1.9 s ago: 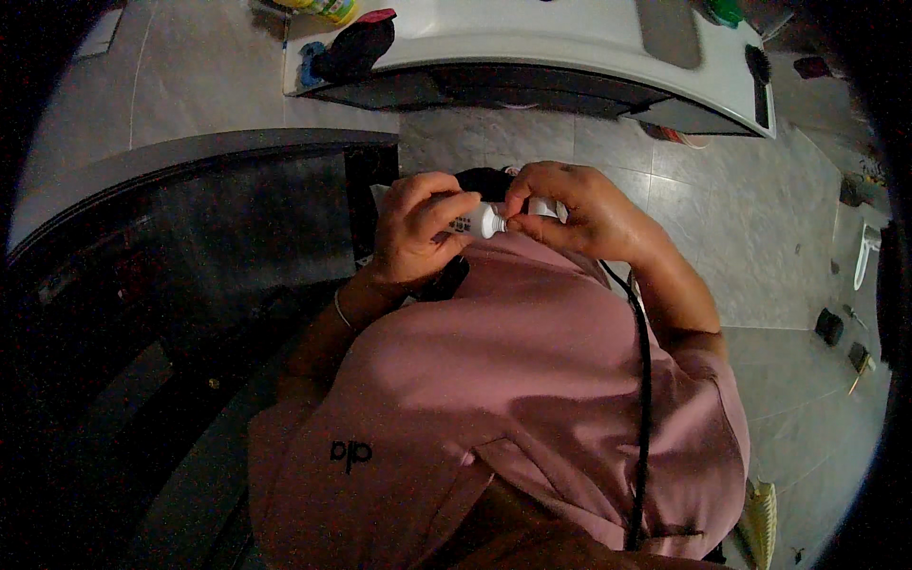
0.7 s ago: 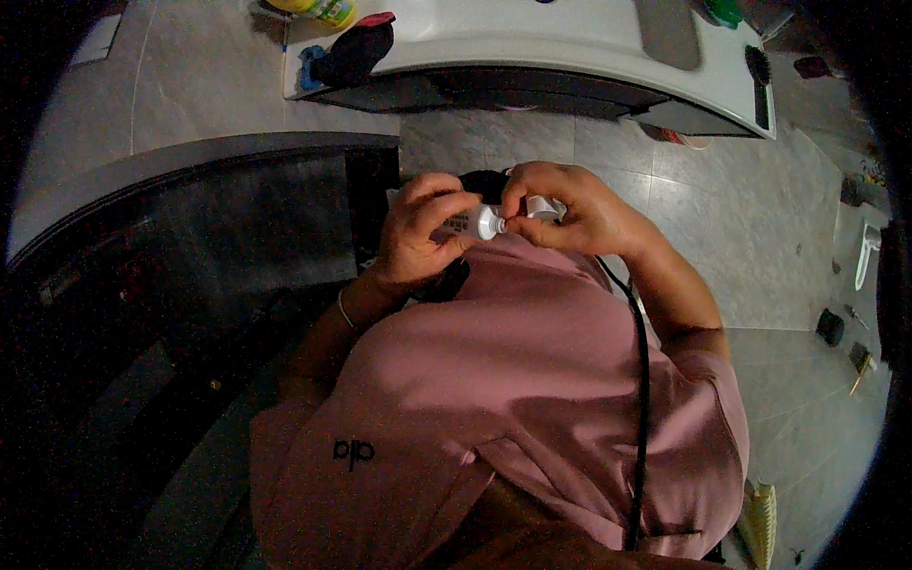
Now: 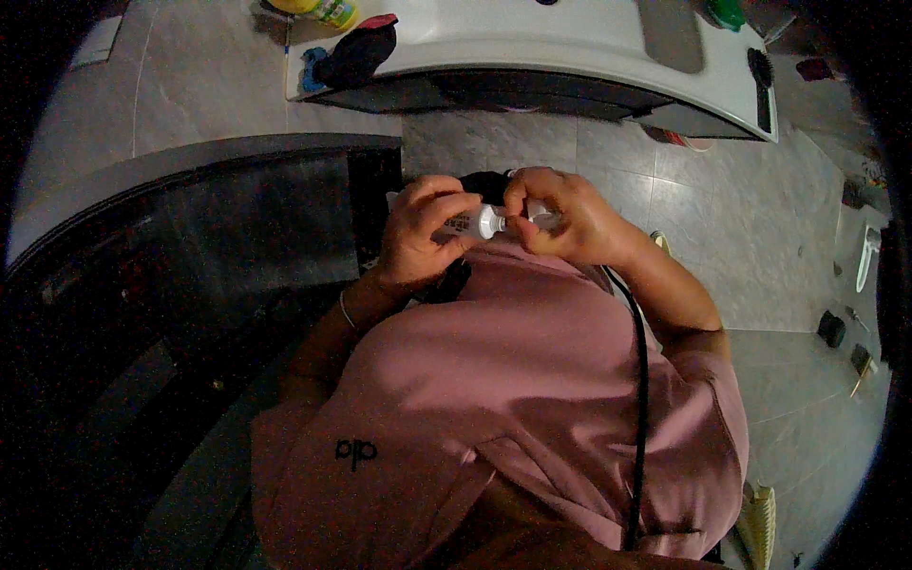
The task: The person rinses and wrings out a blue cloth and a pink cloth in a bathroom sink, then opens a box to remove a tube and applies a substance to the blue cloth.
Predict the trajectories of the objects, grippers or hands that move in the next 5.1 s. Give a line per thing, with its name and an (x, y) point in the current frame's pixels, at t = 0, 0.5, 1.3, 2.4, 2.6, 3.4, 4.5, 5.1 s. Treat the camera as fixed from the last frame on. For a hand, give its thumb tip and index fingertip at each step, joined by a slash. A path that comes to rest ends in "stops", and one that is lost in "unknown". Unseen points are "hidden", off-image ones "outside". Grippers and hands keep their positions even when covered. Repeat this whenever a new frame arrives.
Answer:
white tube: (467, 222) (479, 208) (472, 209) (472, 222) (472, 232) (445, 205) (444, 212) (445, 217)
small white tube cap: (542, 214) (548, 208) (542, 202) hidden hidden (558, 205) (505, 196) (459, 209)
left hand: (477, 233)/(476, 196) (482, 221)/(492, 176) (470, 221)/(483, 173) (484, 231)/(481, 188) (489, 235)/(486, 196) (470, 219)/(452, 178) (466, 213)/(455, 191) (452, 228)/(440, 199)
right hand: (523, 225)/(519, 211) (526, 209)/(527, 189) (514, 203)/(518, 194) (512, 229)/(514, 217) (516, 236)/(516, 221) (530, 193)/(533, 193) (488, 211)/(473, 190) (486, 215)/(454, 187)

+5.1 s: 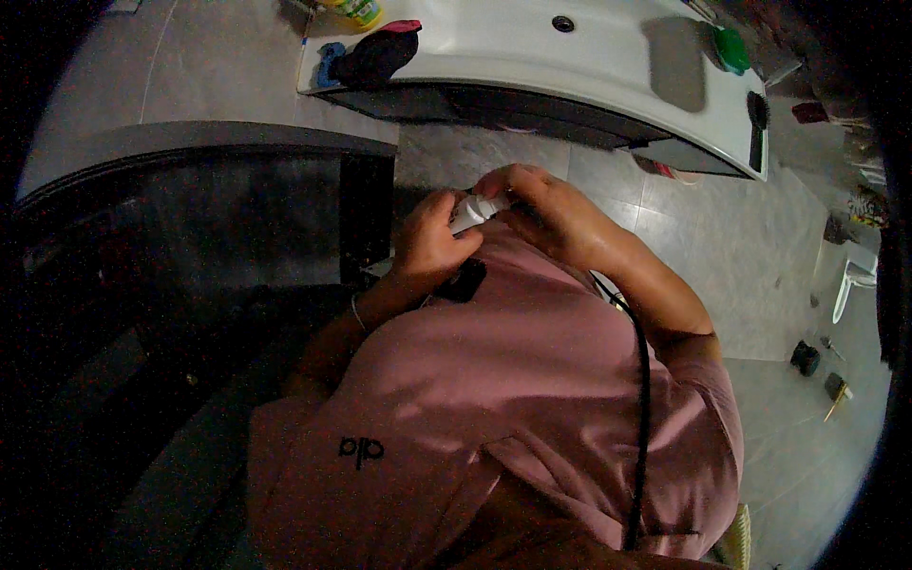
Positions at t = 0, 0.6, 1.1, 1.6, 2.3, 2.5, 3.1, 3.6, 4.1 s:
white tube: (466, 215) (466, 218) (464, 217) (465, 230) (355, 164) (293, 100) (176, 27) (202, 31) (216, 15)
small white tube cap: (490, 205) (495, 205) (488, 206) (484, 222) (369, 116) (290, 36) outside hidden hidden
left hand: (472, 226)/(463, 198) (476, 228)/(465, 200) (473, 227)/(461, 200) (469, 237)/(456, 209) (376, 183)/(360, 164) (310, 141)/(308, 128) (194, 89)/(198, 91) (177, 99)/(180, 99) (174, 98)/(177, 99)
right hand: (513, 214)/(489, 184) (489, 227)/(489, 181) (493, 225)/(480, 178) (492, 234)/(476, 180) (377, 127)/(350, 107) (290, 43)/(285, 35) outside (208, 30)/(208, 22) (218, 39)/(221, 23)

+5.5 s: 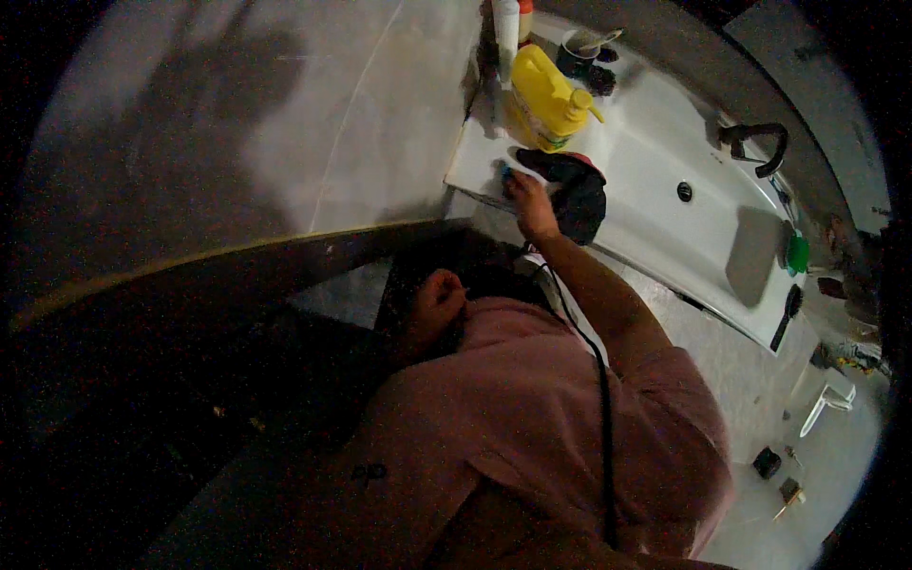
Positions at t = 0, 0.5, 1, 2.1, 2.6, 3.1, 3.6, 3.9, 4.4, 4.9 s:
blue cloth: (509, 180) (582, 210) (631, 212) (637, 246) stops
black and pink garment: (574, 192) (602, 196) (621, 209) (629, 213) stops
left hand: (463, 292)/(462, 286) (539, 305)/(536, 301) (627, 363)/(623, 358) (640, 393)/(636, 390) (635, 376)/(632, 373) (644, 387)/(641, 384) (669, 381)/(667, 379) (723, 373)/(721, 373) (792, 364)/(791, 363) (815, 353)/(813, 353)
right hand: (518, 194)/(509, 175) (619, 246)/(615, 222) (703, 250)/(691, 239) (623, 301)/(625, 270) (660, 307)/(670, 279) (678, 296)/(672, 287) (753, 314)/(748, 305) (785, 330)/(779, 320) (818, 332)/(818, 326) (811, 325)/(820, 316)

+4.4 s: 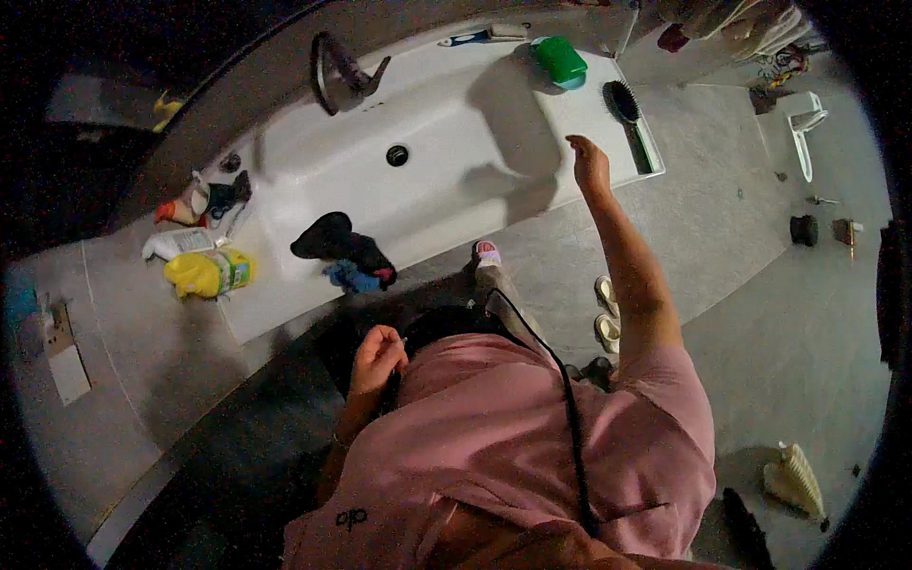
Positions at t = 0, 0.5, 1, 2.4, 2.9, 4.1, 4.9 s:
left hand: (399, 339)/(398, 338) (500, 235)/(498, 237) (466, 237)/(464, 239) (482, 247)/(480, 249) (512, 253)/(509, 253) unknown
right hand: (577, 142)/(571, 134) (577, 139)/(582, 109) (531, 99)/(528, 83) (590, 154)/(583, 132) (618, 159)/(626, 140) (676, 154)/(665, 146) (624, 167)/(627, 144)

